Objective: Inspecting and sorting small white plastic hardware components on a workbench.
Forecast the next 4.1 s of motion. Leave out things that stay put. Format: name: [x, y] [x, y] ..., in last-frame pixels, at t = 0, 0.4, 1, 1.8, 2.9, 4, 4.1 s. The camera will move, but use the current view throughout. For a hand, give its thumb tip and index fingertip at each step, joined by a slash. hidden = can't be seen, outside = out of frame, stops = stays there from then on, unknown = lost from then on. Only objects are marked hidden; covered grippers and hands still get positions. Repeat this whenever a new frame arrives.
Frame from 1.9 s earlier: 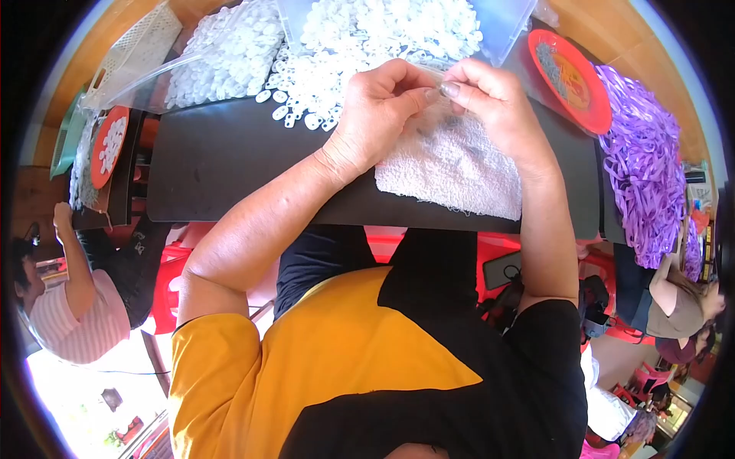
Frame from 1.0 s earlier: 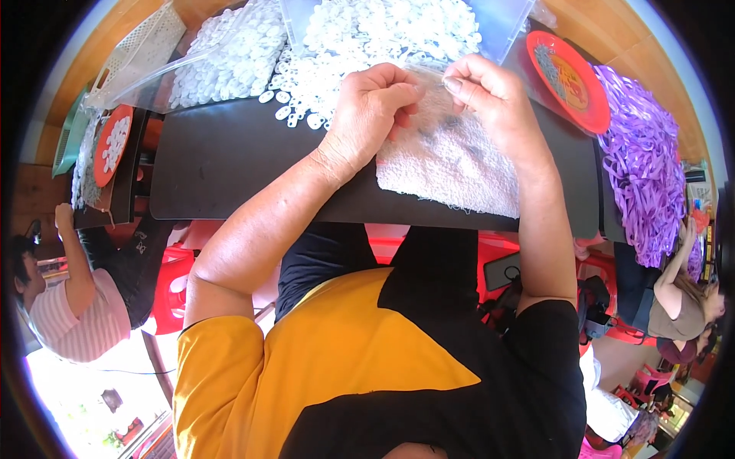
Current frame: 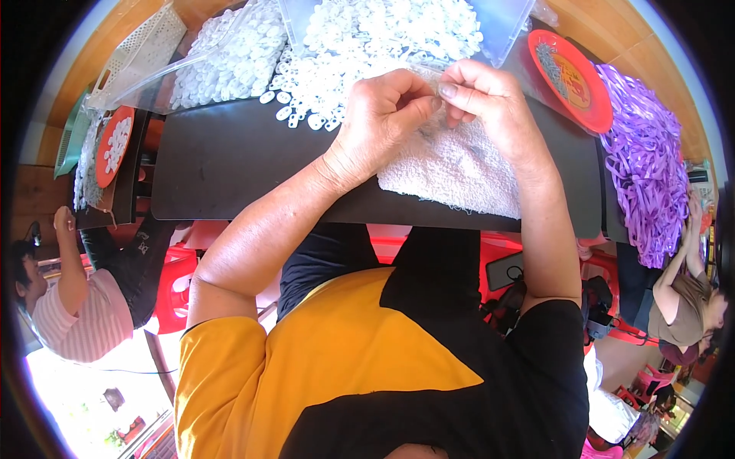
left hand: [434, 104]/[429, 99] [422, 89]/[426, 98] [421, 89]/[420, 95] [427, 99]/[423, 97] [424, 92]/[425, 100] [422, 88]/[416, 91] [425, 96]/[413, 87]
right hand: [445, 87]/[445, 94] [445, 88]/[448, 94] [442, 89]/[449, 86] [443, 92]/[443, 95] [445, 92]/[443, 86] [448, 83]/[449, 78] [447, 84]/[448, 78]

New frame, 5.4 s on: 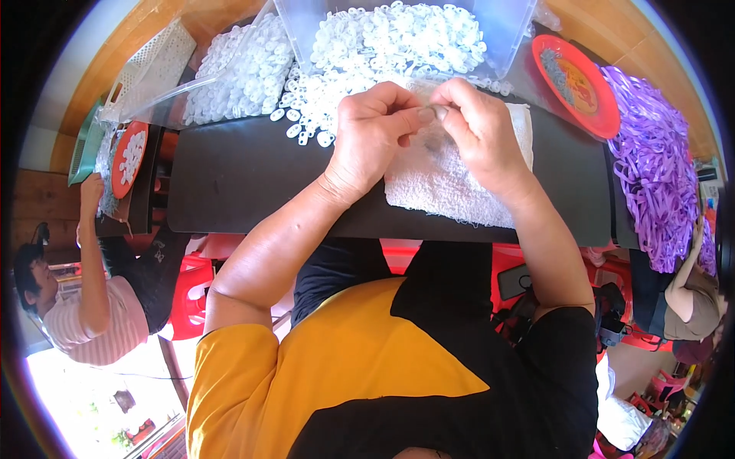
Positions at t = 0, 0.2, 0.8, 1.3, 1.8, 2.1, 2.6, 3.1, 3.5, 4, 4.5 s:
tiny metal spring: [434, 109] [433, 106] [434, 100] [444, 90] [460, 89] [459, 89] hidden hidden hidden hidden hidden
left hand: [428, 115]/[417, 116] [425, 108]/[420, 117] [420, 101]/[427, 119] [412, 98]/[416, 107] [427, 132]/[428, 123] [415, 139]/[429, 128] [410, 139]/[422, 134] [422, 144]/[425, 133] [407, 140]/[425, 131] [417, 145]/[421, 137] [417, 126]/[422, 119]
right hand: [444, 110]/[441, 104] [445, 110]/[441, 103] [451, 102]/[447, 97] [457, 95]/[457, 88] [472, 95]/[467, 86] [470, 93]/[470, 86] [469, 95]/[466, 91] [468, 98]/[463, 88] stops

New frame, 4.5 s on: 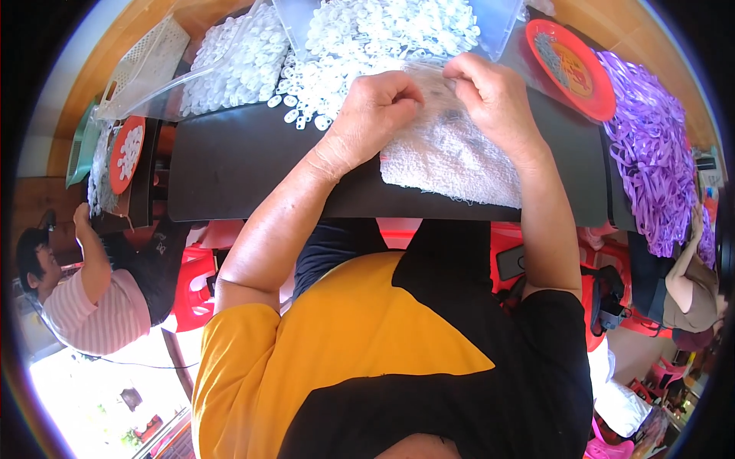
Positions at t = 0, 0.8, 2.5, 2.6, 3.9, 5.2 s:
left hand: [413, 109]/[417, 102] [420, 104]/[424, 103] [316, 105]/[308, 106] [318, 98]/[312, 102] [392, 50]/[397, 55] [401, 57]/[399, 64]
right hand: [458, 81]/[454, 75] [454, 85]/[449, 74] [388, 87]/[383, 83] [389, 80]/[384, 78] [415, 47]/[414, 46] [416, 52]/[414, 52]

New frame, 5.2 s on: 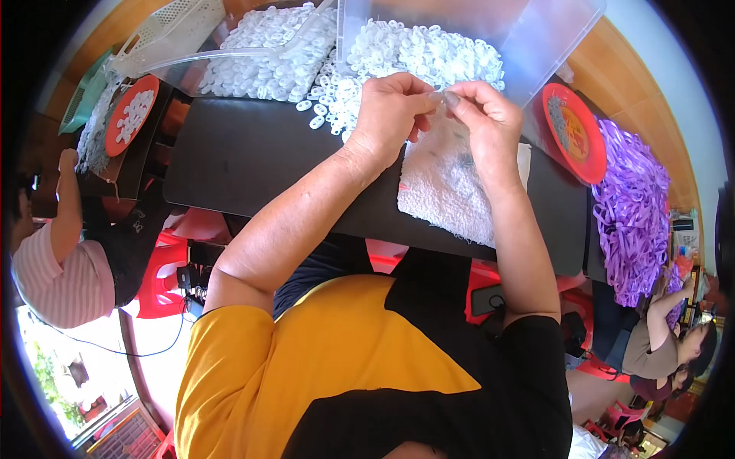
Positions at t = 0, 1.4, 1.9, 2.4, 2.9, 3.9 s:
left hand: [438, 97]/[434, 102] [439, 113]/[436, 115] [439, 112]/[433, 116] [443, 112]/[438, 118] [441, 102]/[437, 106] [455, 106]/[449, 109]
right hand: [452, 95]/[450, 95] [465, 75]/[463, 72] [473, 119]/[471, 115] [460, 124]/[463, 120] [462, 97]/[460, 95] [466, 102]/[463, 101]

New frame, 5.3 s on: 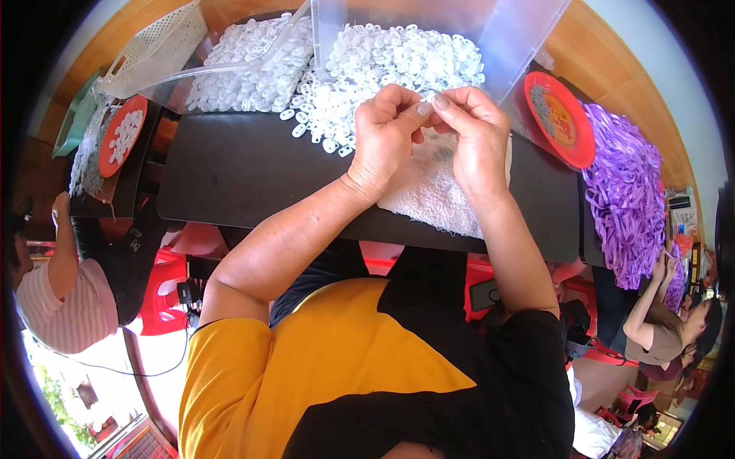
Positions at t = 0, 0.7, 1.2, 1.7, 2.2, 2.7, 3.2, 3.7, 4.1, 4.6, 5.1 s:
white oval plastic piece: [431, 100] [443, 101] [428, 100] [442, 106] [444, 119] [449, 103] [444, 106] [454, 101] [454, 101] [445, 102] [444, 104]
left hand: [426, 105]/[424, 111] [434, 105]/[432, 110] [427, 104]/[423, 110] [448, 116]/[443, 99] [459, 138]/[446, 115] [442, 116]/[436, 109] [433, 118]/[432, 121] [437, 110]/[435, 115] [435, 112]/[432, 118] [439, 112]/[437, 117] [440, 113]/[438, 117]
right hand: [437, 98]/[435, 100] [453, 96]/[448, 98] [437, 99]/[433, 103] [455, 99]/[447, 107] [455, 105]/[445, 118] [458, 98]/[455, 111] [454, 99]/[452, 106] [461, 93]/[455, 101] [461, 94]/[457, 101] [453, 97]/[450, 105] [452, 98]/[449, 108]

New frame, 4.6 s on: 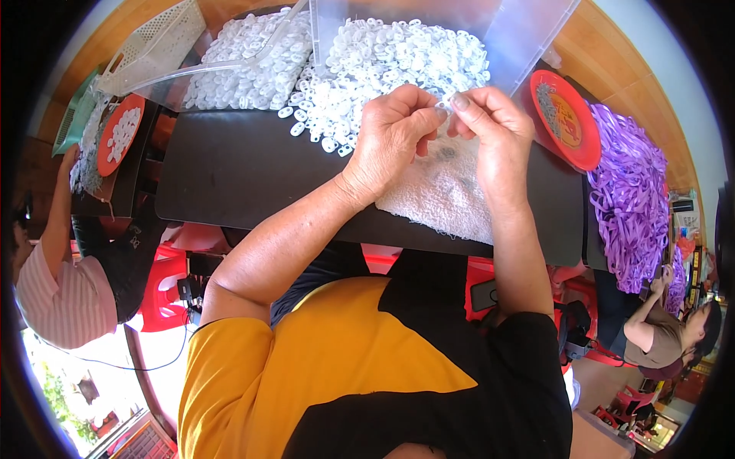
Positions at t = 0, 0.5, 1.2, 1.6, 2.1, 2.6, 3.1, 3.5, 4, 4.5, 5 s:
white oval plastic piece: [449, 101] [448, 102] [445, 103] [443, 104] [444, 108] [458, 102] [446, 105] [477, 121] [540, 168] stops
left hand: [442, 111]/[440, 116] [444, 112]/[442, 116] [438, 108]/[435, 114] [440, 112]/[436, 118] [441, 117]/[439, 123] [444, 111]/[442, 115] [440, 110]/[437, 115] [451, 123]/[447, 122] [454, 153]/[445, 150] [450, 162]/[449, 154] [449, 165]/[448, 156]
right hand: [457, 96]/[454, 104] [456, 97]/[453, 107] [457, 96]/[451, 105] [453, 102]/[448, 110] [453, 104]/[449, 115] [468, 97]/[461, 106] [455, 104]/[452, 111] [488, 123]/[489, 127] [542, 167]/[548, 168] stops

